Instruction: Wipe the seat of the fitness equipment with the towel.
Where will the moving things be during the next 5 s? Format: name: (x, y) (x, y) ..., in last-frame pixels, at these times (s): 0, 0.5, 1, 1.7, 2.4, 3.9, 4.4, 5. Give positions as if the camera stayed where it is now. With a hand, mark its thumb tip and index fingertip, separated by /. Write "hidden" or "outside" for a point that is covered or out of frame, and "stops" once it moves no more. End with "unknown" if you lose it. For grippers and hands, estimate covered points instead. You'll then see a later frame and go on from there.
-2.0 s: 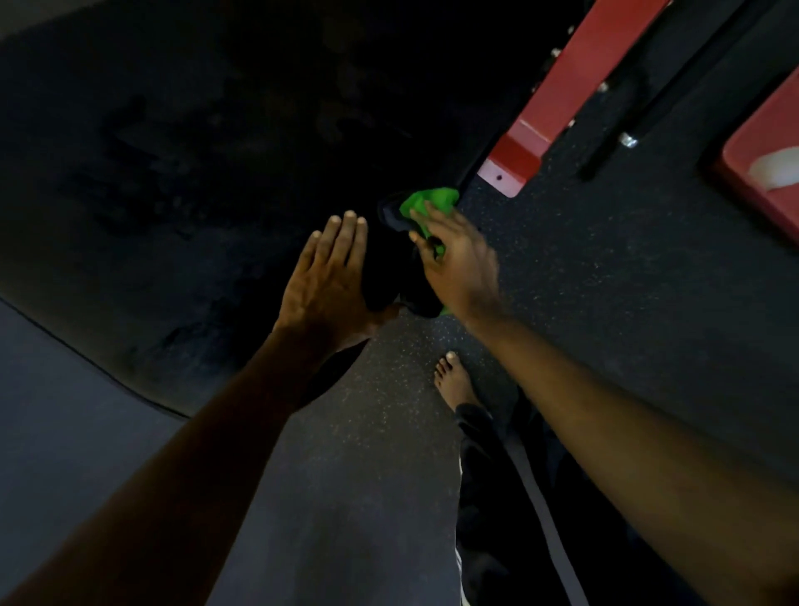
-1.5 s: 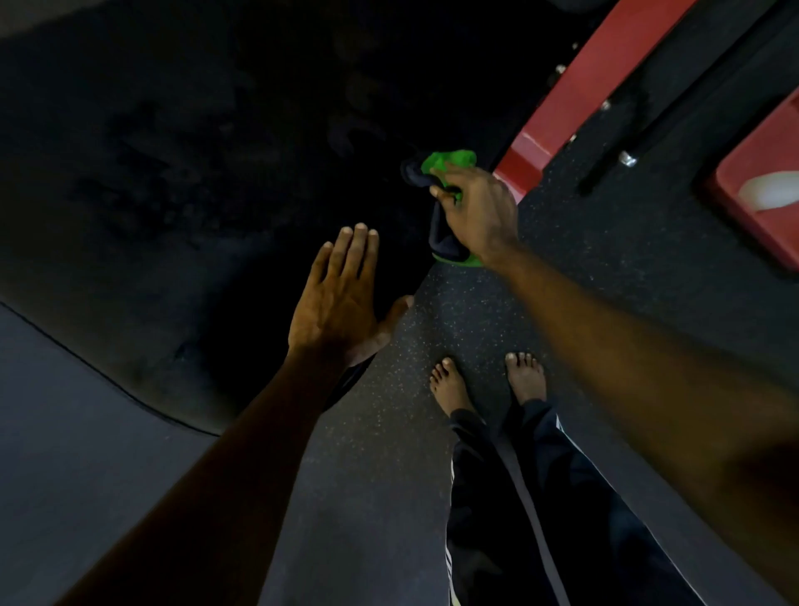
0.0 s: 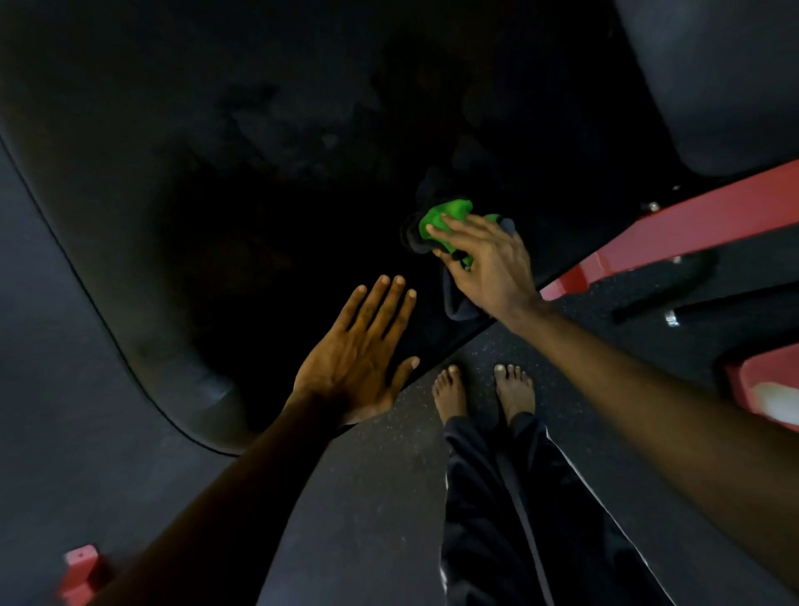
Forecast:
green and grey towel: (457, 247) (448, 223) (449, 197) (470, 186) (443, 190) (461, 252) (459, 221) (464, 229)
left hand: (418, 353)/(404, 287) (416, 352)/(403, 287) (419, 346)/(405, 287) (389, 279)/(364, 224) (389, 277)/(366, 223) (394, 276)/(368, 219) stops
right hand: (440, 253)/(431, 226) (431, 236)/(427, 211) (439, 178)/(430, 165) (480, 171)/(499, 161) (425, 179)/(472, 147) (441, 273)/(438, 223) (429, 228)/(439, 192) (434, 236)/(443, 203)

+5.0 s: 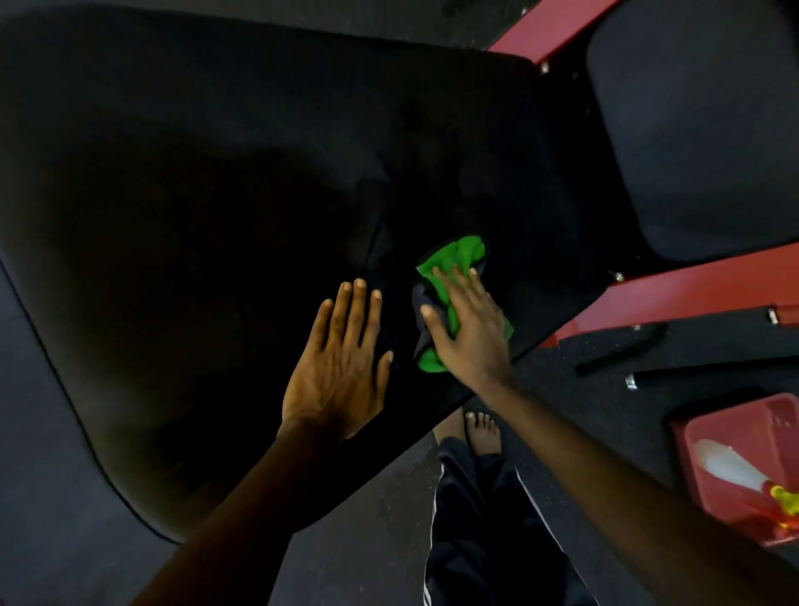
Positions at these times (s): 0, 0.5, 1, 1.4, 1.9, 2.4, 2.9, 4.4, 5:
green and grey towel: (457, 301) (464, 229) (491, 221) (459, 268) (433, 238) (403, 186) (440, 199) (432, 147) (423, 171)
left hand: (389, 347)/(368, 288) (387, 345)/(367, 287) (387, 346)/(368, 288) (379, 304)/(355, 253) (377, 295)/(352, 242) stops
right hand: (428, 307)/(438, 273) (433, 231)/(454, 208) (472, 206)/(496, 199) (441, 276)/(442, 241) (411, 245)/(412, 205) (372, 198)/(378, 160) (411, 207)/(428, 178) (404, 144)/(429, 122) (395, 168)/(414, 143)

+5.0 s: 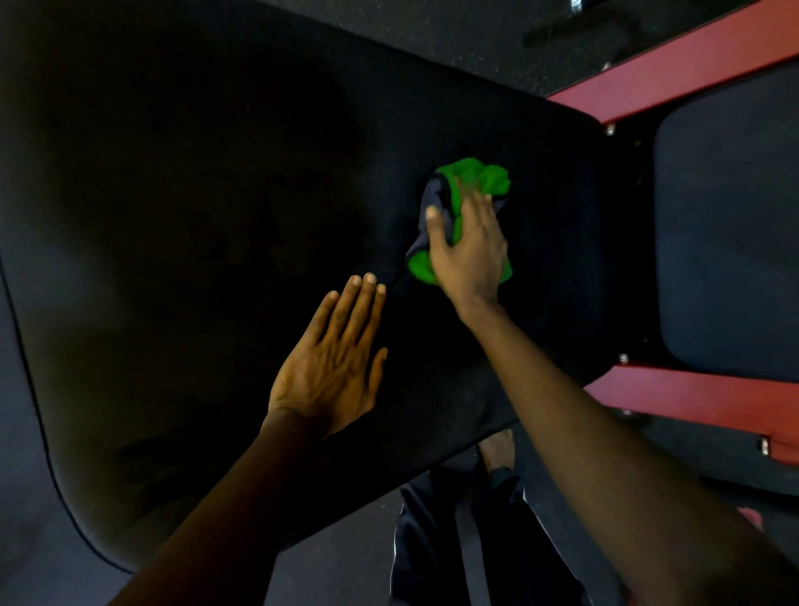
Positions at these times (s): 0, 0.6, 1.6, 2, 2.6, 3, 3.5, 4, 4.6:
green and grey towel: (462, 221) (480, 248) (512, 253) (462, 261) (447, 297) (452, 300) (496, 313) (535, 299) (533, 319)
left hand: (382, 345)/(372, 283) (383, 345)/(371, 281) (384, 345)/(372, 281) (384, 345)/(372, 280) (384, 345)/(372, 280) (381, 346)/(371, 281) (384, 346)/(372, 283) (381, 346)/(368, 285) (443, 348)/(439, 292)
right hand: (434, 213)/(460, 189) (458, 238)/(486, 219) (491, 235)/(521, 226) (432, 252)/(457, 223) (418, 308)/(424, 266) (424, 307)/(438, 268) (472, 312)/(496, 288) (524, 279)/(549, 276) (518, 308)/(541, 292)

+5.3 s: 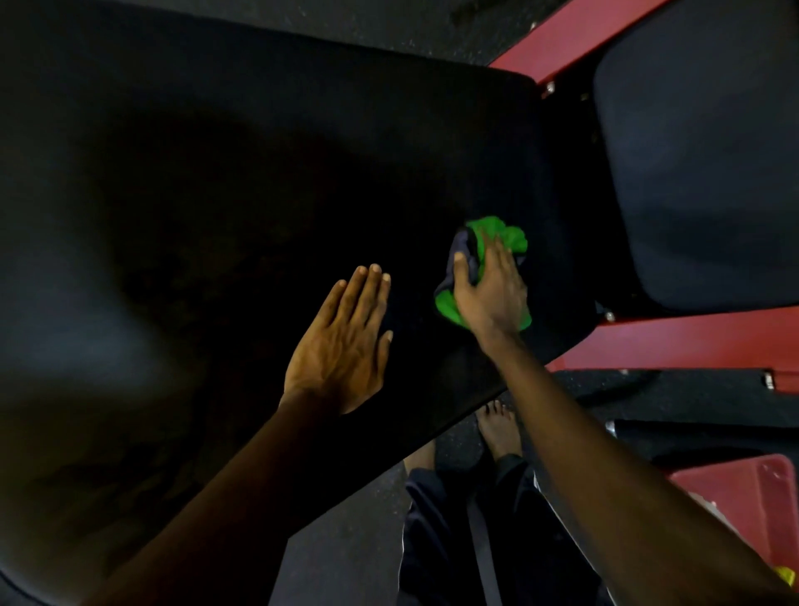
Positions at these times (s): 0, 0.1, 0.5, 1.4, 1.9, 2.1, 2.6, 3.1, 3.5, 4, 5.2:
green and grey towel: (483, 271) (479, 238) (461, 294) (507, 236) (511, 286) (512, 295) (501, 334) (430, 381) (354, 386) (292, 305) (242, 307)
left hand: (391, 327)/(378, 271) (391, 327)/(379, 271) (389, 328)/(376, 271) (390, 326)/(377, 268) (390, 329)/(378, 271) (389, 331)/(377, 272) (372, 341)/(360, 288) (307, 422)/(282, 360) (259, 472)/(228, 405) (258, 474)/(212, 406) (217, 508)/(157, 450)
right hand: (459, 251)/(486, 231) (456, 220)/(486, 202) (433, 296)/(445, 261) (487, 220)/(514, 212) (495, 277)/(519, 259) (495, 282)/(521, 269) (484, 326)/(509, 300) (398, 385)/(414, 337) (319, 400)/(325, 344) (254, 318)/(258, 263) (210, 325)/(229, 271)

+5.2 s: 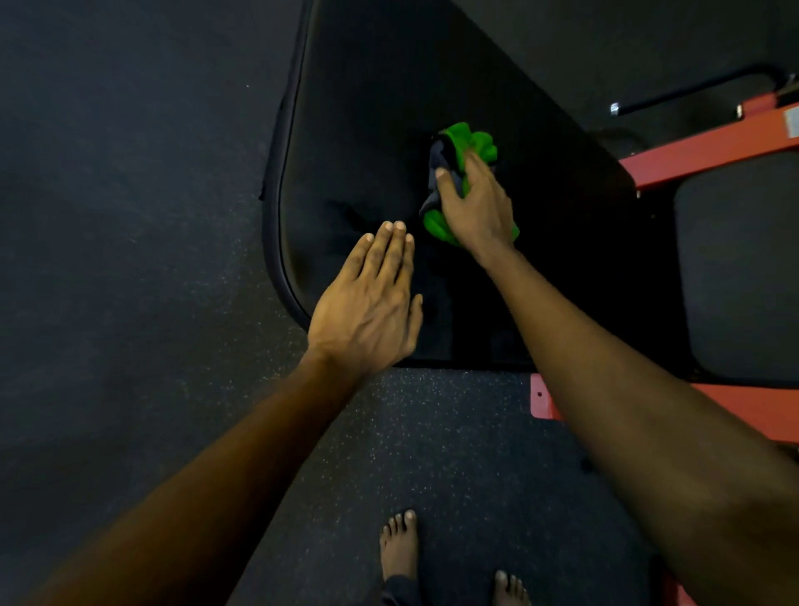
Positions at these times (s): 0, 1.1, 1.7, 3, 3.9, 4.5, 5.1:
green and grey towel: (462, 184) (445, 184) (449, 213) (479, 296) (477, 281) (473, 291) (472, 325)
right hand: (442, 181)/(462, 159) (428, 175)/(442, 144) (434, 207)/(442, 171) (463, 297)/(467, 257) (455, 269)/(469, 228) (446, 278)/(461, 237) (445, 316)/(455, 266)

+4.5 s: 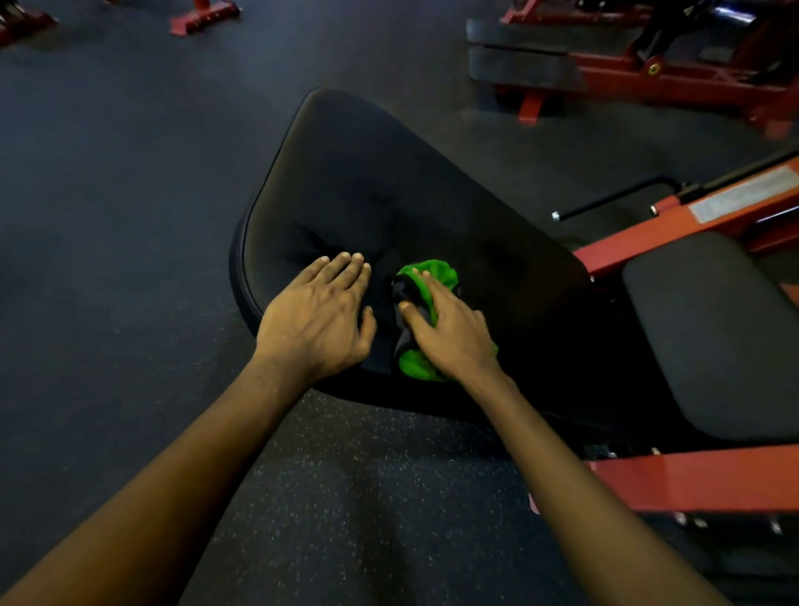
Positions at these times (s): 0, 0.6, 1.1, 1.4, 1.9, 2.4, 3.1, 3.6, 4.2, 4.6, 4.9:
green and grey towel: (433, 319) (432, 345) (453, 295) (431, 277) (449, 331) (463, 356) (456, 278) (457, 311) (488, 377) (473, 382) (504, 394)
left hand: (372, 309)/(362, 260) (374, 308)/(363, 260) (372, 308)/(366, 262) (374, 310)/(367, 265) (372, 308)/(367, 267) (395, 356)/(382, 298) (400, 382)/(389, 295) (397, 378)/(385, 298) (399, 379)/(386, 298) (394, 401)/(391, 299) (393, 391)/(393, 298)
right hand: (405, 303)/(418, 270) (403, 330)/(413, 292) (436, 270)/(455, 262) (408, 255)/(427, 235) (440, 312)/(451, 285) (442, 346)/(452, 309) (437, 258)/(450, 238) (441, 294)/(453, 266) (464, 363)/(474, 333) (444, 385)/(456, 348) (473, 384)/(487, 360)

